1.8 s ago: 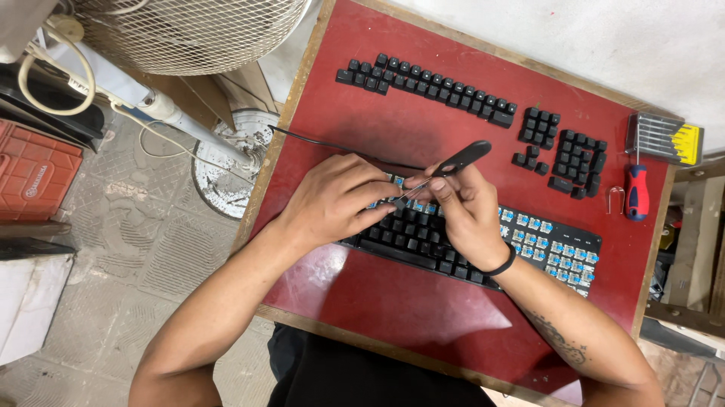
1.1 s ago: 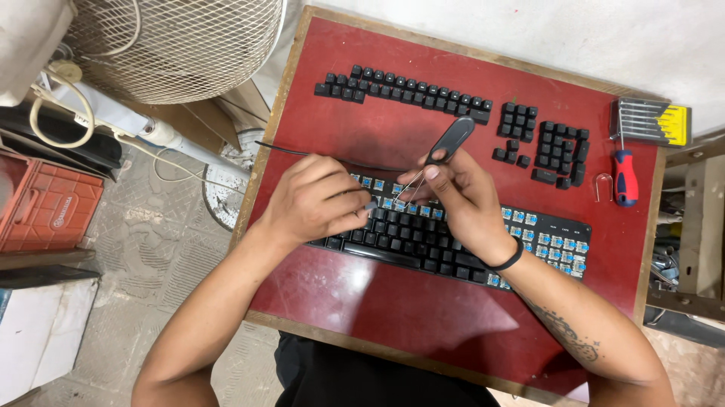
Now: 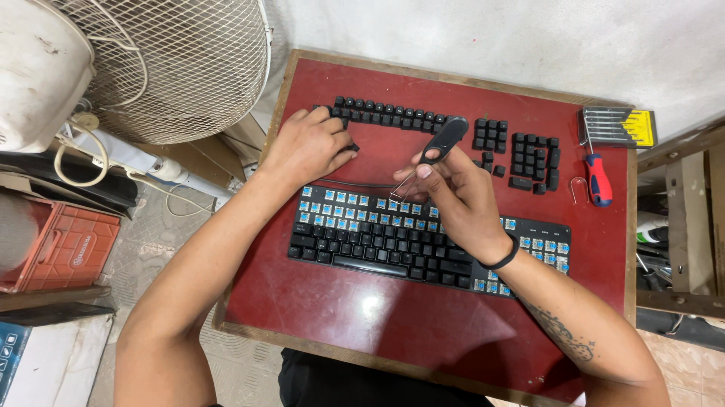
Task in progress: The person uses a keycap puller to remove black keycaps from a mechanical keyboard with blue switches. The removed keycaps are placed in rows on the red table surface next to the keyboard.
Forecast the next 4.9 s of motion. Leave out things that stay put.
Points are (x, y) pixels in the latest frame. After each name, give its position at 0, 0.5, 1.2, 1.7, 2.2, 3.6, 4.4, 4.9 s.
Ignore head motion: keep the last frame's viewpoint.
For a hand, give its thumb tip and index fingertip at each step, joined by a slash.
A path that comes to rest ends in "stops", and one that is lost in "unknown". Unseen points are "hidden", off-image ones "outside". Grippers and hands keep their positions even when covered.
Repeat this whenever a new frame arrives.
wire keycap puller with black handle: (435, 153) (438, 152) (415, 166) (377, 205) (372, 225) (418, 169) (412, 169) (410, 169)
black keycap: (353, 148) (352, 127) stops
black keycap: hidden hidden hidden hidden hidden (362, 216) (359, 141) (358, 149)
left hand: (352, 153)/(344, 142) (349, 129)/(343, 128) (359, 174)/(358, 173) (359, 205)/(356, 196) (361, 207)/(359, 198) (361, 214)/(359, 210) (354, 150)/(353, 141) (351, 154)/(351, 147)
right hand: (419, 167)/(410, 165) (421, 167)/(412, 165) (402, 183)/(395, 177) (370, 210)/(362, 203) (361, 225)/(355, 222) (407, 181)/(400, 179) (404, 181)/(397, 179) (402, 181)/(393, 179)

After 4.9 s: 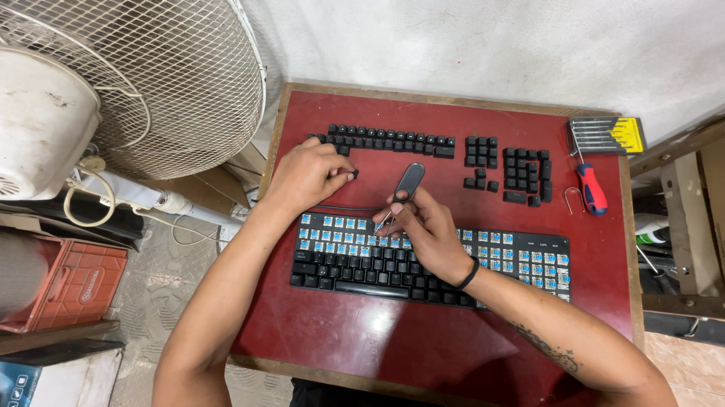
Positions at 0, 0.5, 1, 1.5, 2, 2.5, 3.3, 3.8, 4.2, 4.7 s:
wire keycap puller with black handle: (403, 192) (403, 193) (404, 194) (405, 189) (389, 233) (380, 247) (410, 215) (422, 196) (431, 186) (428, 187)
black keycap: (353, 174) (354, 152) stops
black keycap: hidden hidden hidden hidden hidden hidden (378, 241) (386, 239) (371, 228) (363, 175)
left hand: (347, 180)/(347, 173) (352, 157)/(348, 155) (353, 164)/(350, 161) (365, 223)/(365, 217) (368, 227)/(364, 221) (368, 227)/(364, 221) (368, 224)/(365, 223) (381, 237)/(381, 231) (371, 226)/(368, 222) (357, 181)/(357, 171)
right hand: (396, 205)/(388, 203) (395, 206)/(388, 205) (395, 206)/(388, 204) (396, 204)/(389, 200) (377, 241)/(370, 232) (369, 251)/(364, 245) (396, 226)/(391, 222) (413, 210)/(406, 206) (422, 199)/(414, 195) (421, 200)/(414, 195)

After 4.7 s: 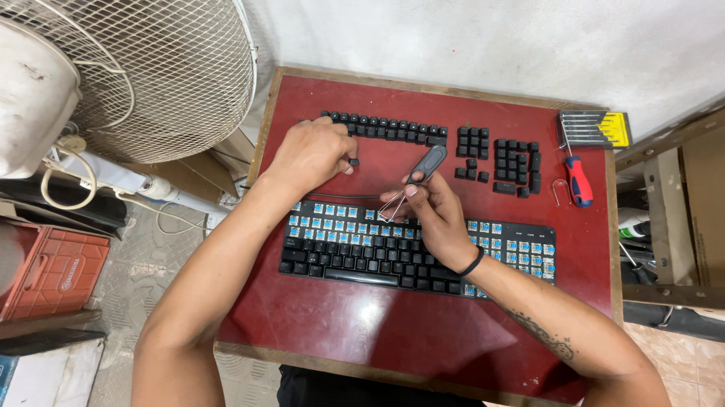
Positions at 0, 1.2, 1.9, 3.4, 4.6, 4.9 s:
wire keycap puller with black handle: (419, 174) (418, 177) (412, 178) (383, 240) (429, 179) (427, 181)
black keycap: (353, 163) (357, 140) stops
black keycap: hidden hidden hidden hidden (375, 217) (361, 172)
left hand: (348, 168)/(348, 158) (352, 144)/(347, 146) (361, 207)/(362, 202) (368, 217)/(363, 211) (374, 217)/(367, 214) (361, 170)/(350, 170)
right hand: (411, 187)/(404, 182) (408, 189)/(401, 185) (402, 193)/(395, 187) (376, 237)/(371, 235) (421, 193)/(416, 190) (419, 192)/(414, 189)

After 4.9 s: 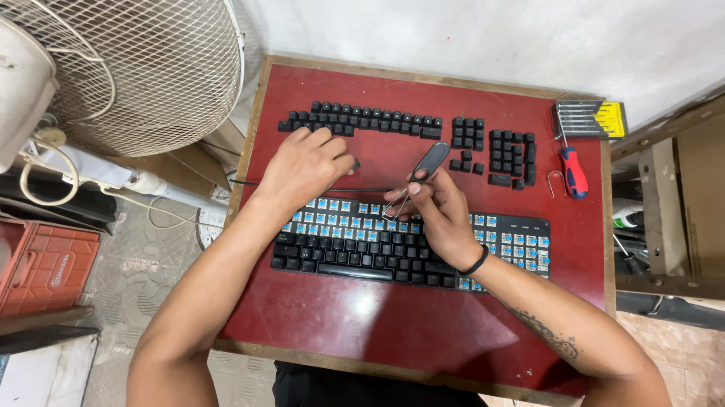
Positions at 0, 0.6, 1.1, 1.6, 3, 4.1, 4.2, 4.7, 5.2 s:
wire keycap puller with black handle: (421, 173) (418, 173) (419, 174) (419, 172) (387, 229) (430, 188) (434, 184) (443, 192) (446, 189)
black keycap: (355, 164) (360, 157) (358, 134) stops
blue keyboard switch: hidden hidden hidden hidden hidden (390, 231) (391, 229) (386, 217) (381, 214)
left hand: (354, 163)/(342, 163) (359, 161)/(349, 154) (355, 138)/(347, 136) (353, 136)/(346, 134) (368, 210)/(369, 207) (384, 226)/(376, 220) (394, 234)/(379, 220) (389, 214)/(383, 209) (383, 208)/(376, 209)
right hand: (414, 184)/(409, 182) (410, 186)/(404, 183) (411, 187)/(405, 183) (410, 187)/(404, 181) (376, 233)/(374, 228) (416, 203)/(412, 198) (421, 200)/(417, 194) (415, 202)/(420, 192) (423, 196)/(418, 195)

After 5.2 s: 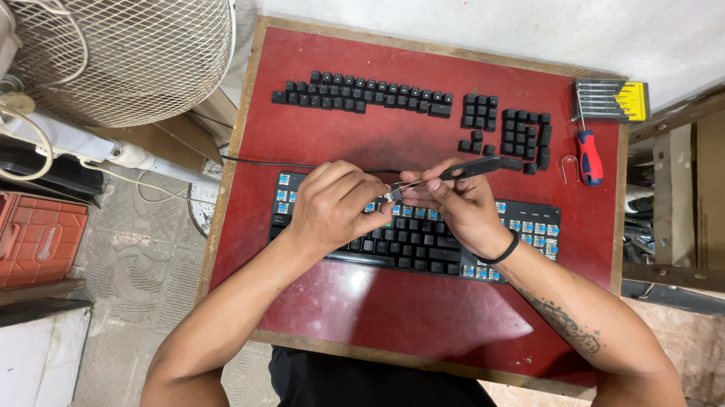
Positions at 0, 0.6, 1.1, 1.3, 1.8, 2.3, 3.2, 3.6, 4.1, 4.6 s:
black keycap: (395, 193) (409, 177) (406, 180) stops
blue keyboard switch: (386, 198) (382, 220) (383, 229) (383, 230) (381, 222) hidden hidden hidden hidden hidden
left hand: (389, 192)/(382, 191) (382, 226)/(379, 216) (383, 241)/(385, 226) (382, 246)/(380, 227) (385, 221)/(381, 221) (388, 222)/(379, 226) (386, 217)/(377, 219) (385, 222)/(373, 185) (392, 212)/(387, 209) (392, 206)/(384, 209)
right hand: (431, 179)/(425, 177) (442, 168)/(436, 166) (437, 172)/(431, 170) stops

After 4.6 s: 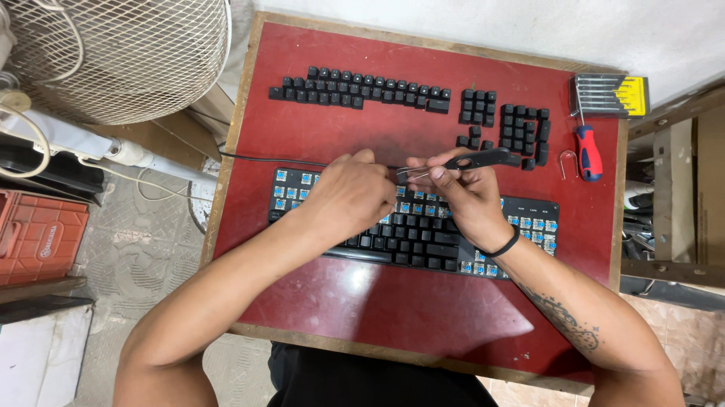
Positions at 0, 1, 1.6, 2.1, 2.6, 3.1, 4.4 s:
wire keycap puller with black handle: (462, 162) (454, 163) (463, 158) (462, 159) (461, 160) (458, 151) (416, 223)
black keycap: (401, 175) (393, 190) (364, 131) (373, 115) (370, 104) stops
left hand: (390, 202)/(382, 204) (395, 187)/(384, 183) (358, 137)/(357, 126) (370, 116)/(358, 119) (364, 103)/(353, 109) (377, 189)/(378, 178) (384, 207)/(384, 193)
right hand: (432, 164)/(426, 163) (431, 173)/(424, 169) (438, 165)/(430, 163) (435, 167)/(428, 164) (436, 167)/(428, 165) (440, 164)/(436, 156) (403, 218)/(397, 217)

